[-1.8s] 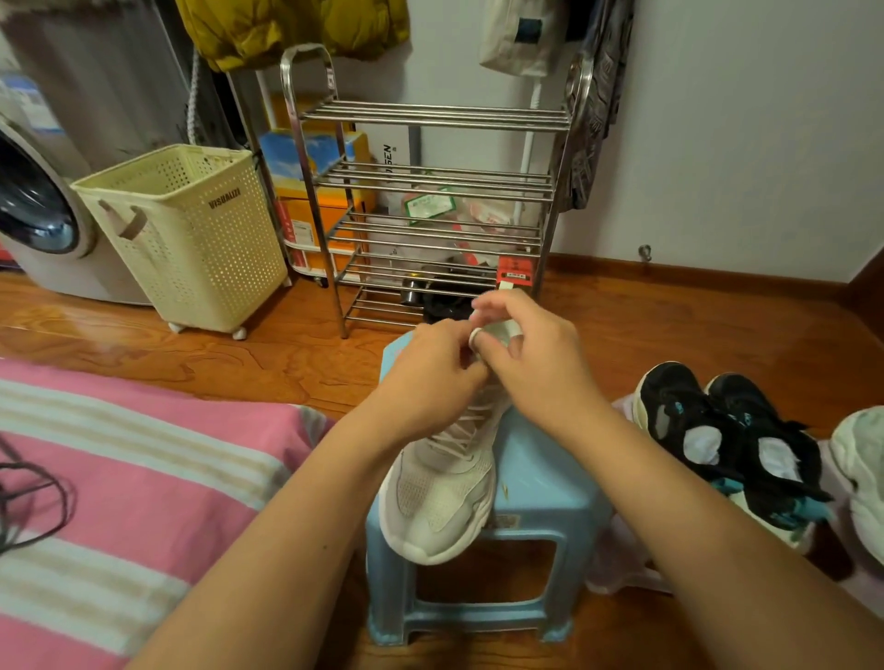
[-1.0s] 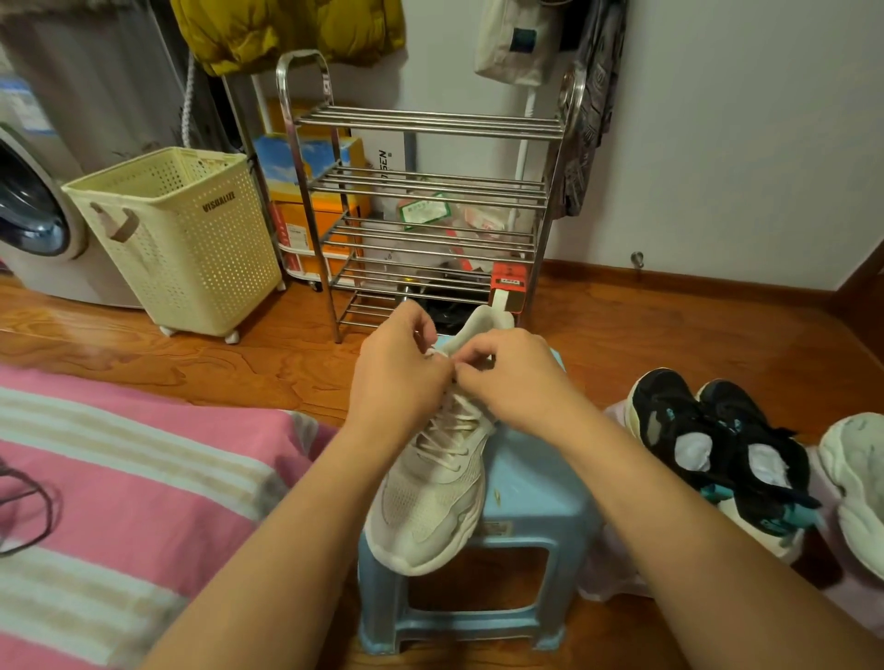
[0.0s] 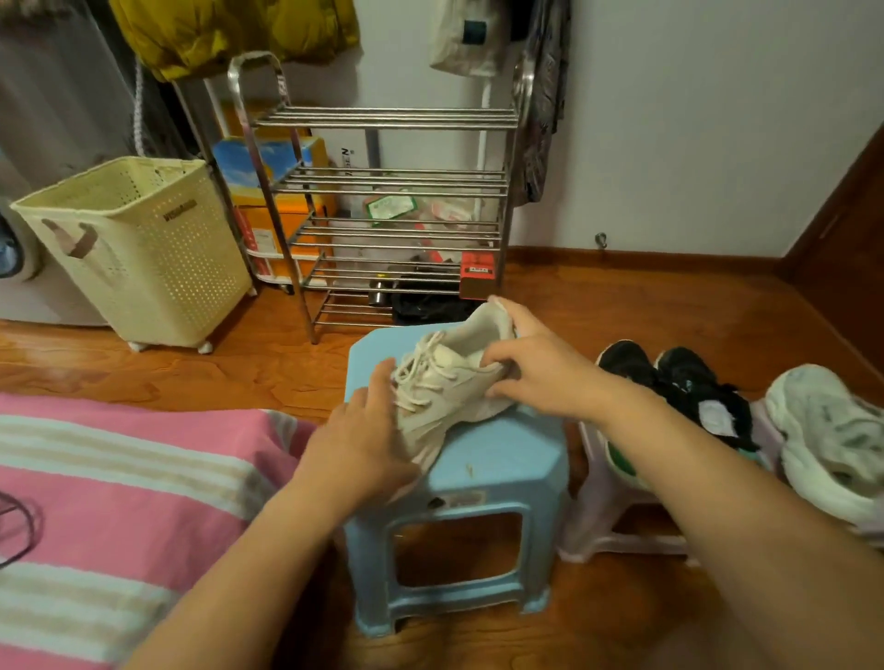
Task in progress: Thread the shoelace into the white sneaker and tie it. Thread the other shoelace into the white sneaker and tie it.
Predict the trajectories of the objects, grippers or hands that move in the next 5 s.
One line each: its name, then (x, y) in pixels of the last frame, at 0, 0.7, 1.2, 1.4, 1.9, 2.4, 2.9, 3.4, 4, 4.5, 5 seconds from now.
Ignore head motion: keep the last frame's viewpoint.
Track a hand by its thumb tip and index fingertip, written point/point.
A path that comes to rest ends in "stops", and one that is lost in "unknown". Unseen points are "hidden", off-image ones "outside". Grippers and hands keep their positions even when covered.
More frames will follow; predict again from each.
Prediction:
white sneaker: (439, 387) outside outside outside hidden hidden hidden hidden outside stops
white sneaker: (831, 442) outside outside outside (464, 377) (472, 385) (464, 374) (464, 374) (464, 374) (464, 374) (474, 389)
white shoelace: (418, 373) outside outside hidden hidden hidden hidden hidden hidden hidden hidden
white shoelace: hidden hidden hidden hidden hidden hidden outside outside (515, 437) (586, 549) (576, 496)
left hand: (428, 464)/(397, 352) outside outside outside/(860, 378) (385, 321)/(408, 310) (392, 384)/(416, 347) outside outside (451, 397)/(439, 446) (529, 412)/(491, 459) (475, 391)/(480, 378)
right hand: (487, 394)/(482, 378) outside outside outside (484, 402)/(498, 283) (452, 361)/(498, 320) (55, 578)/(70, 583) outside (606, 352)/(589, 391) (518, 425)/(494, 423) (525, 380)/(513, 375)

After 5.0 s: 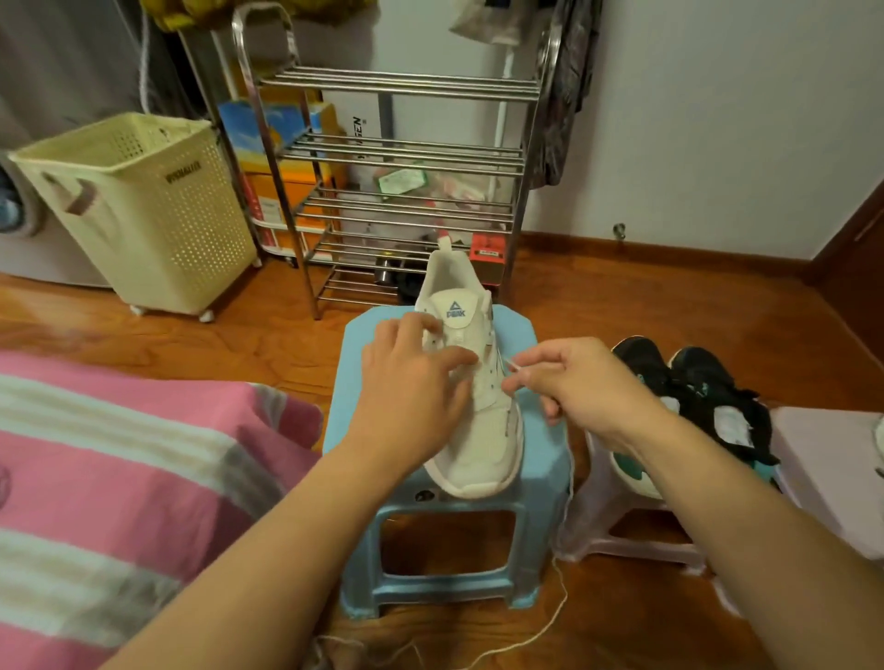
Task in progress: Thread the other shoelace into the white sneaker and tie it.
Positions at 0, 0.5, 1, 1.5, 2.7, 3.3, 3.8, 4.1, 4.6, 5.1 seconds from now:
white shoelace: (566, 497) (556, 571) (562, 579) (560, 584) (551, 589) (492, 505) (476, 535) (428, 432) (436, 564) (450, 609)
left hand: (465, 378)/(472, 365) (481, 376)/(491, 372) (486, 379)/(498, 370) (493, 375)/(498, 379) (436, 312)/(444, 303) (496, 505)/(489, 543) (418, 438)/(407, 463) (305, 435)/(310, 457) (472, 540)/(457, 528) (418, 471)/(432, 493)
right hand: (520, 370)/(508, 364) (518, 382)/(510, 397) (508, 391)/(503, 405) (492, 386)/(501, 386) (497, 396)/(486, 351) (521, 414)/(508, 367) (455, 430)/(439, 376) (522, 427)/(515, 465) (433, 448)/(398, 450) (419, 499)/(390, 489)

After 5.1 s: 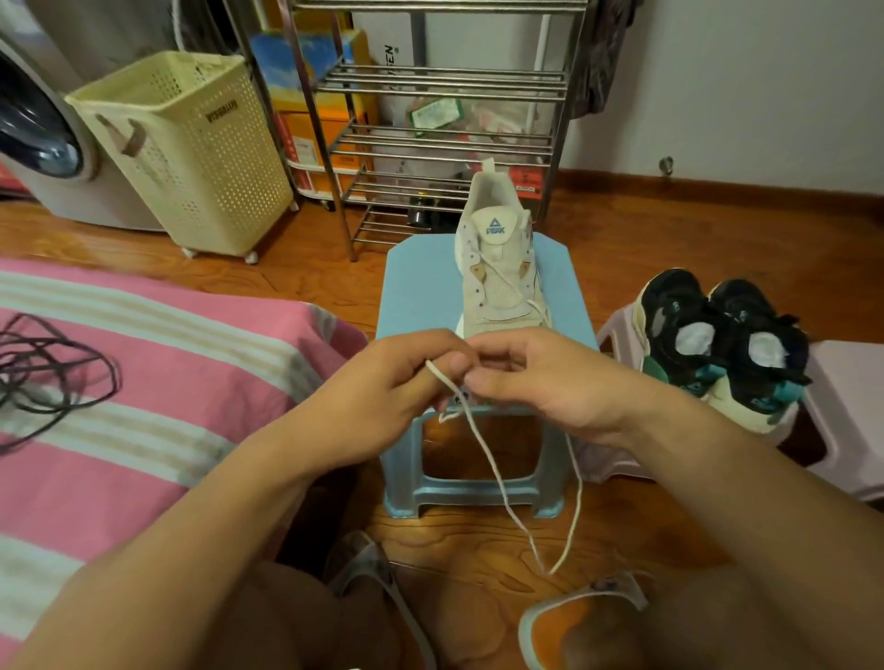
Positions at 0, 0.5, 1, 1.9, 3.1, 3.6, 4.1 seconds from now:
white shoelace: (490, 463) (517, 402) (497, 396) (528, 417) stops
left hand: (465, 352)/(475, 375) (451, 494)/(468, 498) (463, 324)/(489, 334) (477, 303)/(482, 308) (468, 306)/(467, 318) (470, 307)/(473, 318) (474, 309)/(477, 314)
right hand: (464, 378)/(439, 370) (553, 253)/(528, 283) (471, 316)/(485, 321) (513, 273)/(512, 267) (494, 289)/(475, 287) (495, 289)/(471, 288) (488, 293)/(473, 294)

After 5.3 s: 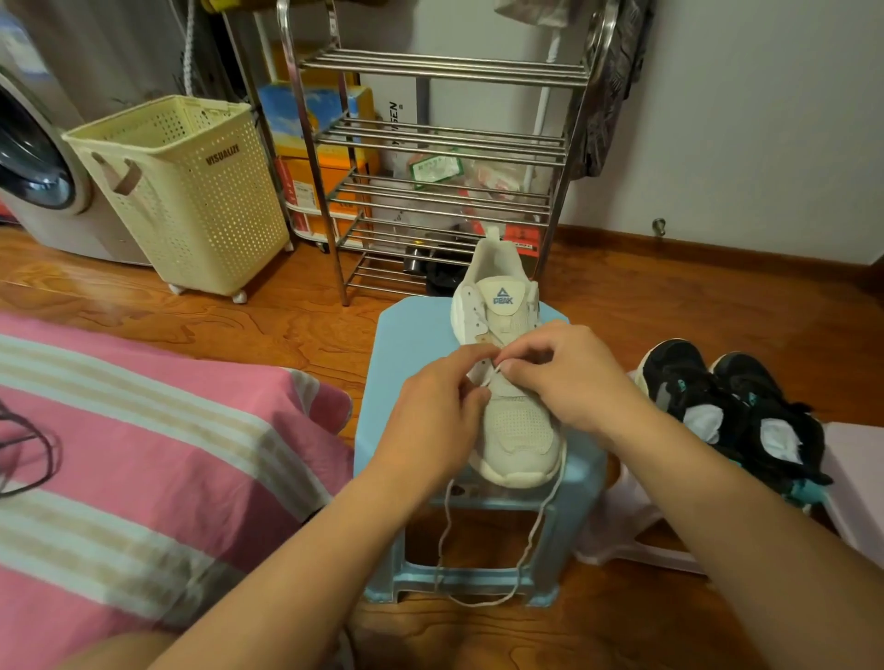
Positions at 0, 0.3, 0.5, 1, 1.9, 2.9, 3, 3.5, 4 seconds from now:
white sneaker: (504, 359) (506, 366) (492, 381) (485, 380) (483, 384) (501, 389) (504, 388) (504, 385) (498, 384)
white shoelace: (533, 525) (554, 511) (536, 459) (526, 515) (525, 464) (536, 396) (537, 394) (521, 415) (501, 332)
left hand: (489, 384)/(501, 346) (496, 369)/(495, 364) (480, 352)/(472, 374) (468, 352)/(474, 350) (492, 357)/(495, 356) (531, 366)/(509, 398) (524, 360)/(506, 391) (507, 332)/(501, 337) (520, 419)/(489, 343)
right hand: (501, 359)/(490, 356) (503, 333)/(492, 335) (504, 311)/(490, 303) (482, 352)/(487, 354) (488, 339)/(481, 355) (561, 194)/(543, 199) (562, 197)/(538, 206) (506, 369)/(515, 388) (540, 202)/(523, 212)

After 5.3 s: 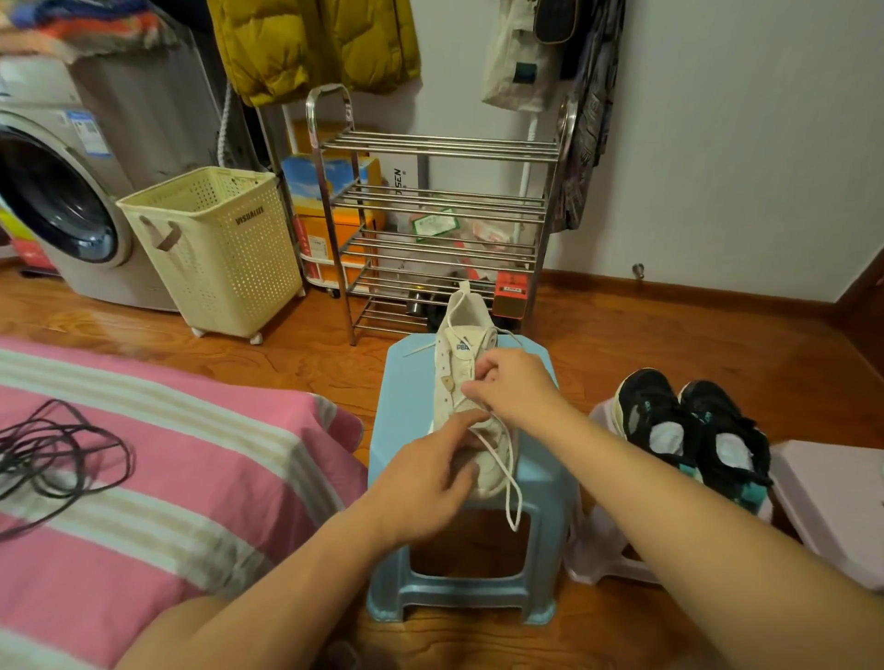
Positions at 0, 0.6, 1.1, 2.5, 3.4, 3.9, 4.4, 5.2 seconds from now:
white sneaker: (468, 394) (470, 393) (473, 394) (491, 302) (491, 302) (463, 386) stops
white shoelace: (495, 449) (472, 335) (485, 329) outside (484, 436) (481, 432) (479, 432) (492, 427)
left hand: (473, 463)/(491, 412) (471, 479)/(474, 446) (460, 381)/(452, 347) outside (404, 395)/(407, 415) (466, 416)/(466, 402) (456, 424)/(451, 401) (474, 420)/(470, 386)
right hand: (459, 389)/(472, 386) (484, 242)/(485, 262) (477, 258)/(479, 265) outside (527, 392)/(522, 400) (479, 417)/(471, 409) (467, 419)/(464, 418) (468, 388)/(462, 375)

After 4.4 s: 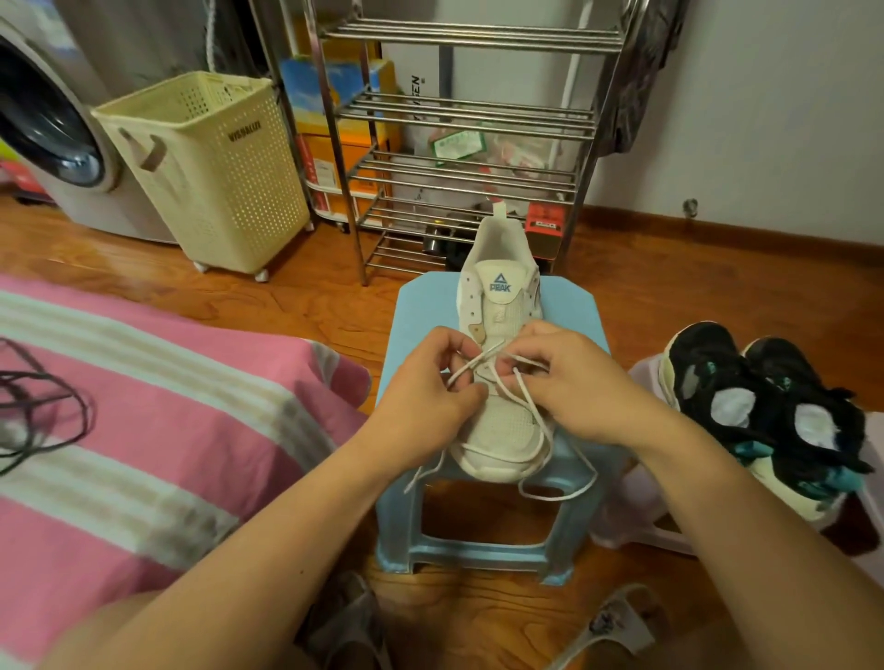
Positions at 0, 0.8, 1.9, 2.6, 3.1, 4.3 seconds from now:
white shoelace: (511, 398) (528, 393) (532, 397) (453, 440) (489, 402) (490, 399)
left hand: (481, 386)/(476, 357) (505, 382)/(501, 339) (500, 358)/(520, 355) (464, 356)/(482, 356) (435, 337)/(450, 337) (468, 347)/(466, 352)
right hand: (495, 381)/(493, 381) (499, 342)/(493, 325) (595, 364)/(574, 288) (452, 349)/(468, 345) (511, 330)/(497, 323) (474, 346)/(468, 336)

